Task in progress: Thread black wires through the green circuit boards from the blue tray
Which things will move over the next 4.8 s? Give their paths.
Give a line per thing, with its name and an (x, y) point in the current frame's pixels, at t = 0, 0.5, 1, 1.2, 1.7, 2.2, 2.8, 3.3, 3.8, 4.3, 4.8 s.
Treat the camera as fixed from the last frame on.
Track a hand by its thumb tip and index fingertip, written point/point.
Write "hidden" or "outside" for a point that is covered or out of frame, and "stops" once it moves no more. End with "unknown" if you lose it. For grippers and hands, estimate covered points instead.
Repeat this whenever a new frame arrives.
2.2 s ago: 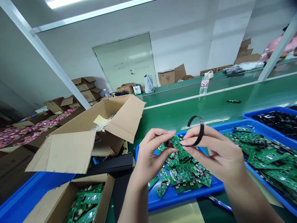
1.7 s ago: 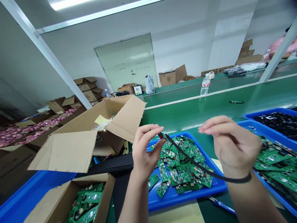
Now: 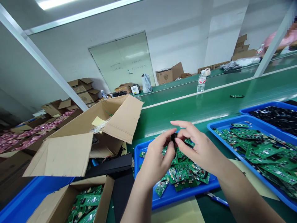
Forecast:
green circuit board: hidden hidden hidden hidden hidden hidden (153, 135) (153, 134) (154, 131) (163, 128) (161, 137)
left hand: (173, 144)/(178, 130) (175, 143)/(179, 138) (168, 133)/(166, 127) (169, 132)/(167, 130) (167, 142)/(163, 134) (163, 143)/(162, 142) (151, 139)/(154, 134) (151, 137)/(154, 133) (153, 135)/(153, 130) (162, 140)/(158, 127) (152, 137)/(158, 134)
right hand: (177, 140)/(169, 126) (183, 139)/(168, 128) (174, 143)/(184, 153) (178, 143)/(182, 150) (234, 136)/(235, 137) (234, 134)/(234, 136) (205, 126)/(207, 123) (224, 123)/(230, 122) unknown

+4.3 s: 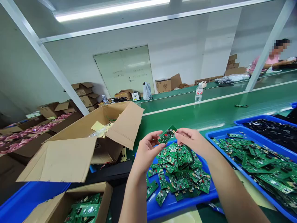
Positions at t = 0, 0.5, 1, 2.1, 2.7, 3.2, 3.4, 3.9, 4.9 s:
green circuit board: (167, 134) (165, 143) (158, 141) (160, 147) (162, 151) (161, 153) (165, 156) (167, 157) (173, 157)
black flat ribbon wire: hidden hidden (178, 160) (174, 159) (183, 152) (177, 147) (173, 149) (174, 149) (179, 147)
left hand: (166, 145)/(163, 133) (157, 142)/(164, 140) (155, 135)/(162, 131) (177, 145)/(172, 151) (167, 144)/(171, 143) (163, 144)/(167, 137) (168, 148)/(175, 139) (169, 148)/(179, 142) (175, 146)/(176, 165)
right hand: (175, 134)/(174, 137) (174, 145)/(168, 140) (170, 142)/(166, 136) (178, 135)/(171, 124) (177, 143)/(179, 153) (185, 153)/(188, 162) (180, 154)/(184, 164) (180, 152)/(183, 162) (180, 141)/(175, 141)

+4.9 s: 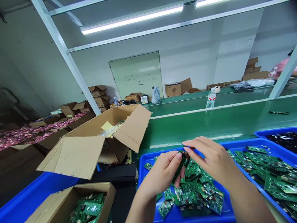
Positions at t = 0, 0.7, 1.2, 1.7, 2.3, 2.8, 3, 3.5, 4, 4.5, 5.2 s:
green circuit board: (180, 165) (179, 148) (179, 153) (179, 152) (179, 152) (180, 154) (182, 156) (175, 152) (181, 155) (187, 158) (181, 158)
black flat ribbon wire: (187, 155) (186, 134) (196, 136) (193, 140) (185, 155) (184, 157) (187, 160) (199, 176) (187, 156) (191, 153) (192, 143)
left hand: (183, 153)/(183, 174) (179, 154)/(185, 143) (182, 156)/(190, 153) (184, 158)/(183, 142) (174, 153)/(180, 144) (182, 160)/(183, 142) (186, 168)/(186, 146) (179, 161)/(177, 141) (185, 168)/(186, 146) (189, 170)/(193, 155) (182, 167)/(185, 156)
right hand: (188, 149)/(183, 148) (187, 148)/(185, 147) (189, 153)/(187, 156) (187, 155)/(180, 154) (189, 157)/(180, 141) (185, 155)/(179, 134) (184, 155)/(179, 135) (185, 164)/(178, 148) (189, 154)/(184, 143) (195, 148)/(190, 150) (200, 157)/(191, 150)

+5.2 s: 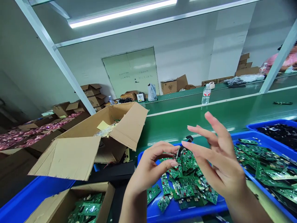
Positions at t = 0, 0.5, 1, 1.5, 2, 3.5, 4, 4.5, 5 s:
green circuit board: (178, 154) (176, 149) (176, 149) (169, 145) (177, 150) (182, 154) hidden hidden hidden
black flat ribbon wire: (188, 139) (197, 139) (207, 157) (180, 157) (183, 156) (191, 146) hidden hidden hidden
green circuit board: hidden hidden hidden hidden hidden hidden hidden (169, 158) (173, 138)
black flat ribbon wire: hidden hidden hidden hidden hidden hidden hidden (234, 132) (178, 136)
left hand: (179, 163)/(182, 152) (171, 153)/(175, 143) (173, 155)/(176, 141) (169, 150)/(170, 140) (179, 158)/(179, 143) (173, 144)/(174, 139) (173, 159)/(172, 148) (168, 162)/(172, 160) (173, 155)/(177, 151)
right hand: (197, 153)/(187, 146) (187, 154)/(184, 152) (189, 157)/(180, 158) (187, 153)/(179, 156) (182, 153)/(185, 164) (184, 152)/(187, 148) (219, 135)/(220, 133) (224, 135)/(226, 136) (169, 139)/(176, 136)

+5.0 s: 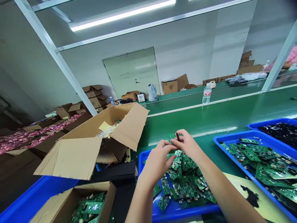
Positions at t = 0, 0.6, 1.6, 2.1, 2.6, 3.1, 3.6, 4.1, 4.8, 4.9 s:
green circuit board: (173, 139) (171, 141) (161, 144) (164, 145) (154, 142) (161, 142) (156, 143) (170, 146) stops
black flat ribbon wire: (178, 136) (183, 139) (172, 148) (172, 151) (162, 147) (171, 143) (176, 143) stops
left hand: (173, 155)/(176, 151) (161, 142)/(167, 141) (168, 145)/(166, 146) (175, 148)/(169, 152) (165, 142)/(161, 147) (168, 140)/(168, 147) (161, 141)/(164, 138) (172, 147)/(181, 145) (173, 145)/(175, 157) (174, 144)/(175, 157)
right hand: (168, 139)/(175, 137) (178, 135)/(181, 134) (177, 146)/(171, 141) (179, 143)/(171, 145) (173, 143)/(170, 136) (172, 144)/(169, 144) (178, 146)/(177, 149) (177, 147)/(174, 151) (178, 147)/(177, 152) (179, 146)/(178, 151)

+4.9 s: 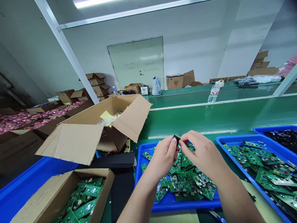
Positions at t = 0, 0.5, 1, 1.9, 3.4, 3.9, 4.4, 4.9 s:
green circuit board: (176, 140) (173, 138) (182, 139) (179, 138) (182, 149) (183, 143) (174, 148) (179, 152)
black flat ribbon wire: (180, 141) (181, 137) (188, 132) (185, 138) (192, 159) (185, 140) (181, 134) (187, 137)
left hand: (178, 139)/(177, 152) (173, 136)/(177, 149) (181, 143)/(186, 131) (181, 142)/(183, 130) (189, 160)/(183, 143) (187, 149)/(189, 149) (174, 136)/(183, 141) (180, 139)/(190, 143)
right hand: (183, 142)/(182, 147) (187, 139)/(187, 127) (186, 135)/(184, 140) (186, 141)/(181, 141) (184, 155)/(191, 160) (186, 144)/(186, 149) (199, 134)/(200, 135) (193, 140)/(187, 141)

